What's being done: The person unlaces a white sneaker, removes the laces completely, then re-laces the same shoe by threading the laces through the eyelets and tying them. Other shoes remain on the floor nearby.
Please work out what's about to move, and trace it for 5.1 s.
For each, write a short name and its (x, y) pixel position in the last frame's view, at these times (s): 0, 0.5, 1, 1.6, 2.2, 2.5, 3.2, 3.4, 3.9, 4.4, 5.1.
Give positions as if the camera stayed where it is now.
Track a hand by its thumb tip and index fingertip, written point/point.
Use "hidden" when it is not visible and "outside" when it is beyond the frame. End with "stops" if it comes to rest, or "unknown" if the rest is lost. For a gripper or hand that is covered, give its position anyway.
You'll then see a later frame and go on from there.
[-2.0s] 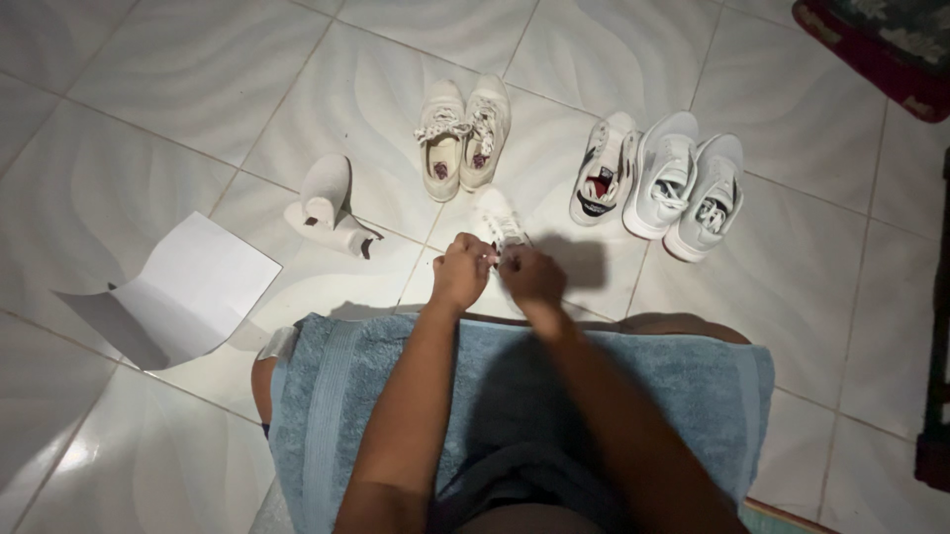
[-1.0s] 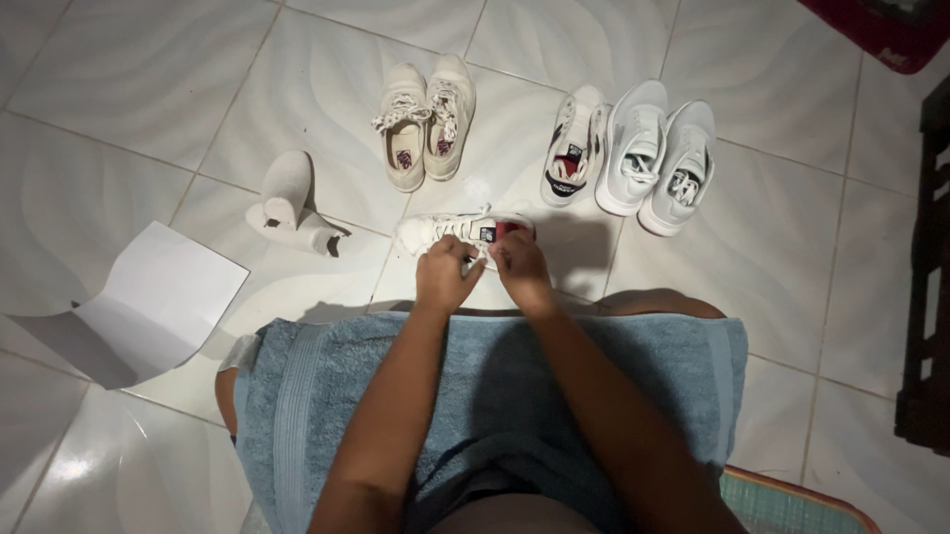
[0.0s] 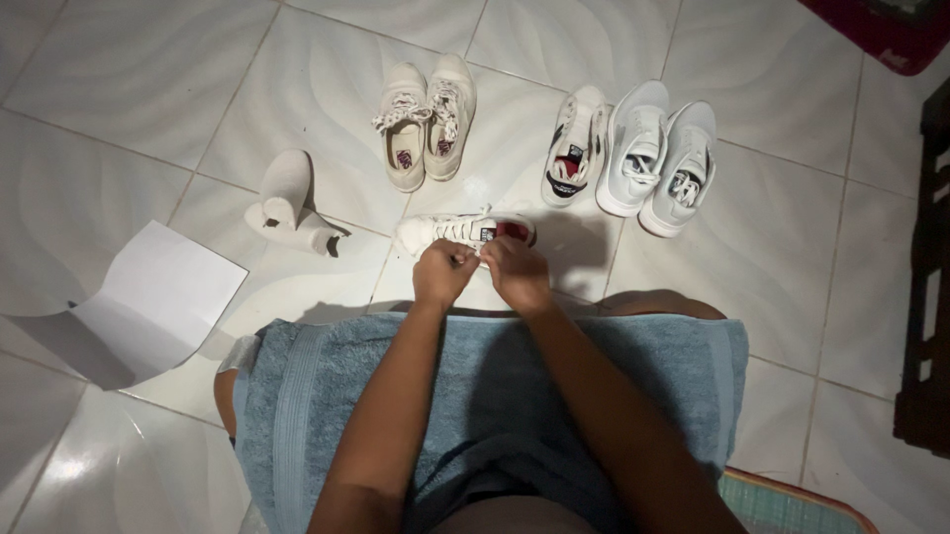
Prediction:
white sneaker with dark stripes and red insole: (466, 236) (466, 235) (468, 239) (466, 237) (464, 237) (468, 237) (462, 247) (463, 244) (467, 256) (462, 243) (461, 259)
white shoelace: (460, 231) (460, 232) (460, 233) (460, 231) (463, 232) (464, 231) (461, 232) (464, 226) (467, 257) (465, 249) (460, 268)
left hand: (477, 257)/(468, 256) (474, 251)/(472, 257) (472, 252)/(472, 253) (466, 251)/(464, 252) (473, 245)/(487, 258) (472, 235)/(486, 235) (460, 274)/(451, 235) (446, 258)/(455, 243) (434, 252)/(441, 252) (406, 231)/(380, 210) (456, 283)/(454, 265)
right hand: (482, 258)/(486, 254) (484, 253)/(488, 252) (485, 256)/(489, 255) (494, 248)/(498, 244) (493, 247)/(491, 239) (515, 228)/(512, 214) (478, 283)/(499, 257) (463, 292)/(472, 277) (497, 262)/(498, 245) (507, 283)/(505, 260) (465, 272)/(467, 271)

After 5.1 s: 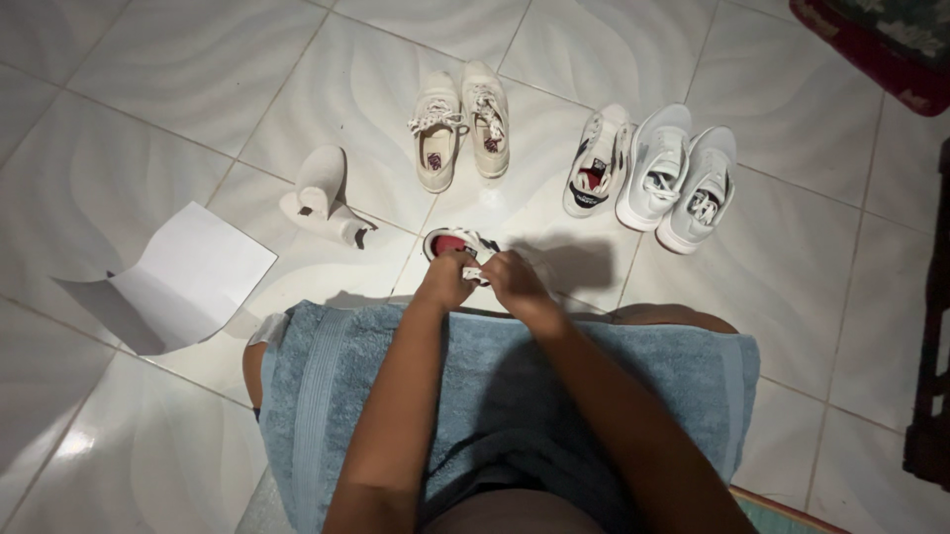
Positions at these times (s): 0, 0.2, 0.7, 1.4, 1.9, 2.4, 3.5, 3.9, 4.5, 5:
white shoelace: (479, 268) (479, 268) (489, 261) (499, 255) (492, 258) (488, 259) (499, 261) (497, 261) stops
left hand: (474, 283)/(474, 266) (469, 281)/(473, 264) (467, 273)/(471, 261) (472, 272)/(470, 257) (470, 269)/(470, 256) (469, 269)/(475, 254) (477, 269)/(469, 255) (495, 258)/(481, 256) (484, 245)/(482, 253) (462, 226)/(471, 238)
right hand: (484, 273)/(485, 272) (493, 268)/(491, 269) (489, 273)/(493, 246) (523, 243)/(522, 231) (490, 278)/(500, 273) (492, 277)/(495, 275) (529, 268)/(538, 268) (482, 301)/(485, 298) (490, 288)/(507, 244) (487, 287)/(503, 245)

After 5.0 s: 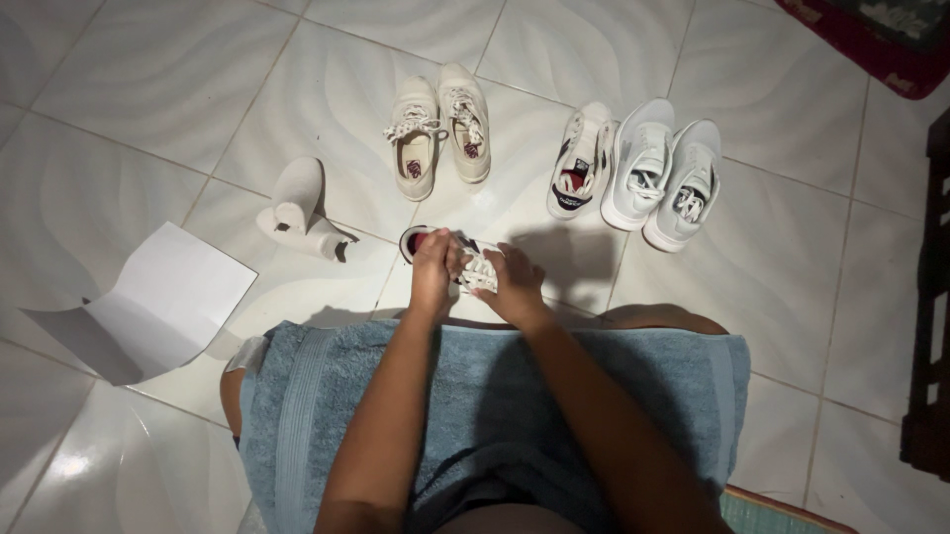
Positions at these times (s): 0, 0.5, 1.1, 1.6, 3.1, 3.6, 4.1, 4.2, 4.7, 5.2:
white shoelace: (475, 268) (480, 268) (473, 268) (474, 270) (468, 269) (473, 268) (493, 263) (497, 264) (484, 276) (478, 272)
left hand: (444, 235)/(453, 247) (488, 278)/(492, 287) (456, 250)/(457, 236) (445, 248)/(463, 241) (447, 270)/(453, 261) (448, 269)/(453, 260) (448, 268)/(454, 262) (448, 268)/(453, 260) (474, 269)/(463, 259) (463, 241)/(466, 253)
right hand: (474, 294)/(488, 251) (476, 292)/(487, 253) (479, 297)/(493, 254) (479, 298)/(490, 256) (467, 282)/(467, 265) (484, 270)/(485, 269) (548, 229)/(549, 218) (577, 222)/(579, 210) (484, 306)/(499, 255) (475, 307)/(488, 254)

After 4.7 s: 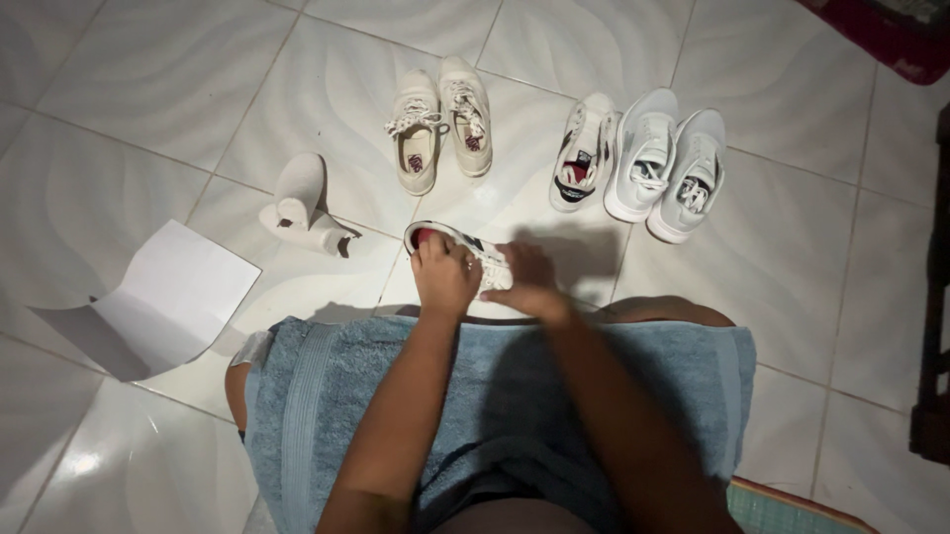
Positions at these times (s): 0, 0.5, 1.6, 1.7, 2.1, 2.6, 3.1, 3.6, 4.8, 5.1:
white shoelace: (487, 268) (481, 264) (472, 268) (478, 267) (496, 257) (498, 259) (487, 266) (469, 256) (487, 265) (487, 266)
left hand: (477, 262)/(465, 252) (466, 233)/(468, 245) (458, 272)/(457, 264) (458, 273)/(456, 265) (460, 270)/(458, 262) (460, 268)/(459, 260) (489, 271)/(481, 270) (438, 221)/(437, 212) (479, 277)/(483, 249) (480, 281)/(481, 252)
right hand: (486, 298)/(501, 247) (478, 299)/(491, 246) (480, 273)/(487, 269) (482, 268)/(488, 264) (554, 217)/(549, 234) (564, 212)/(553, 222) (494, 283)/(512, 248) (487, 287)/(508, 251) (491, 270)/(497, 274) (485, 270)/(497, 279)

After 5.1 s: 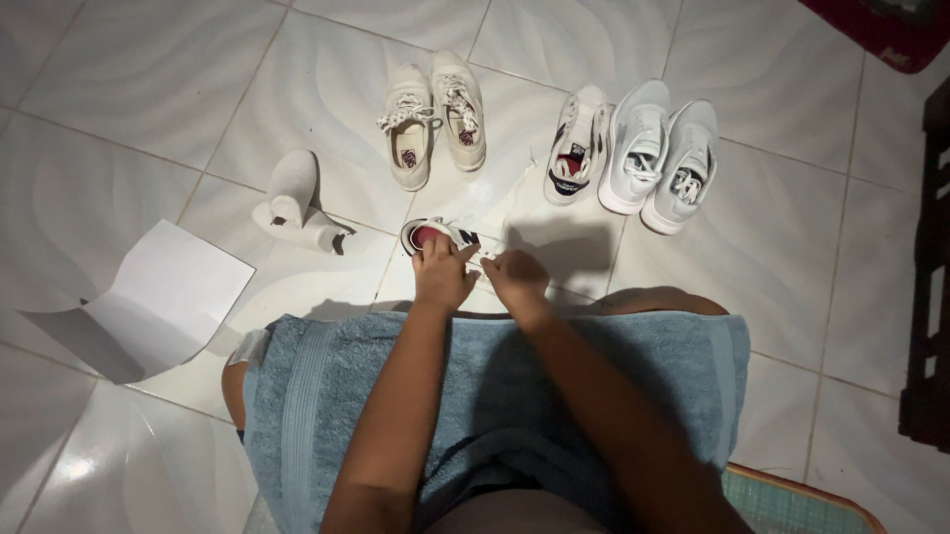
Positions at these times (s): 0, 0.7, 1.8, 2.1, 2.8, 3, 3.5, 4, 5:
white shoelace: (484, 261) (513, 257) (470, 250) (453, 243) (489, 255) (491, 251) (448, 247) (480, 253) (490, 248)
left hand: (476, 276)/(477, 247) (474, 273)/(474, 246) (441, 216)/(453, 229) (364, 200)/(364, 184) (491, 278)/(487, 245) (484, 265)/(485, 249) (423, 218)/(361, 198) (473, 275)/(460, 243) (495, 260)/(492, 263)
right hand: (482, 265)/(494, 274) (588, 192)/(575, 183) (477, 281)/(502, 238) (478, 281)/(502, 238) (509, 259)/(516, 258) (499, 243)/(500, 240) (488, 276)/(497, 270) (503, 238)/(512, 256) (515, 264)/(521, 237)

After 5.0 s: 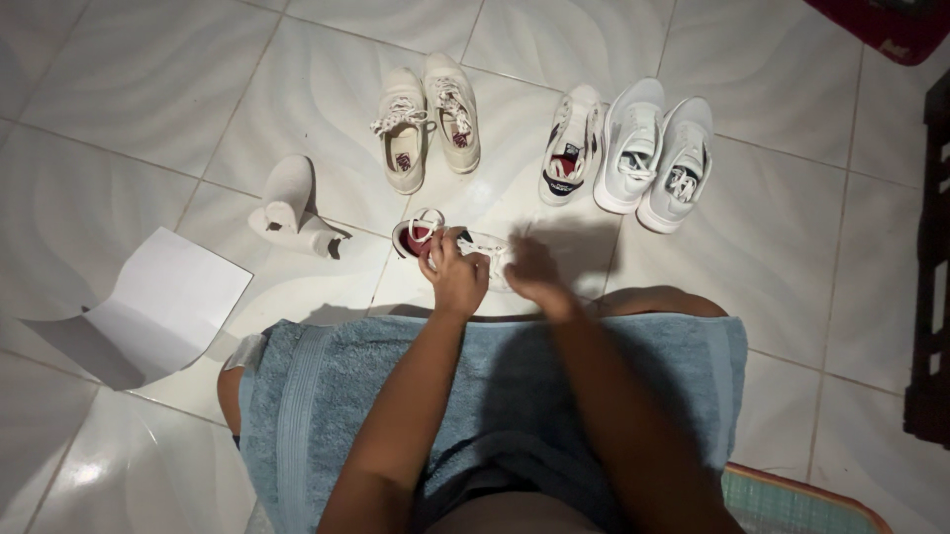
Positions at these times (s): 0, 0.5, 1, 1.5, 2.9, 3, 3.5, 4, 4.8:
white shoelace: (484, 251) (487, 253) (449, 242) (476, 259) (525, 253) (510, 260) (488, 262) (440, 248) (450, 237)
left hand: (488, 263)/(485, 266) (494, 257)/(488, 259) (372, 203)/(389, 218) (468, 256)/(446, 220) (487, 279)/(482, 273) (486, 280)/(483, 274) (483, 271)/(481, 269) (349, 209)/(347, 195) (445, 237)/(426, 225)
right hand: (510, 266)/(515, 239) (492, 266)/(504, 238) (498, 268)/(504, 238) (503, 254)/(502, 242) (639, 181)/(621, 171) (585, 206)/(583, 206) (494, 280)/(507, 264) (489, 291)/(506, 267) (464, 259)/(466, 241)

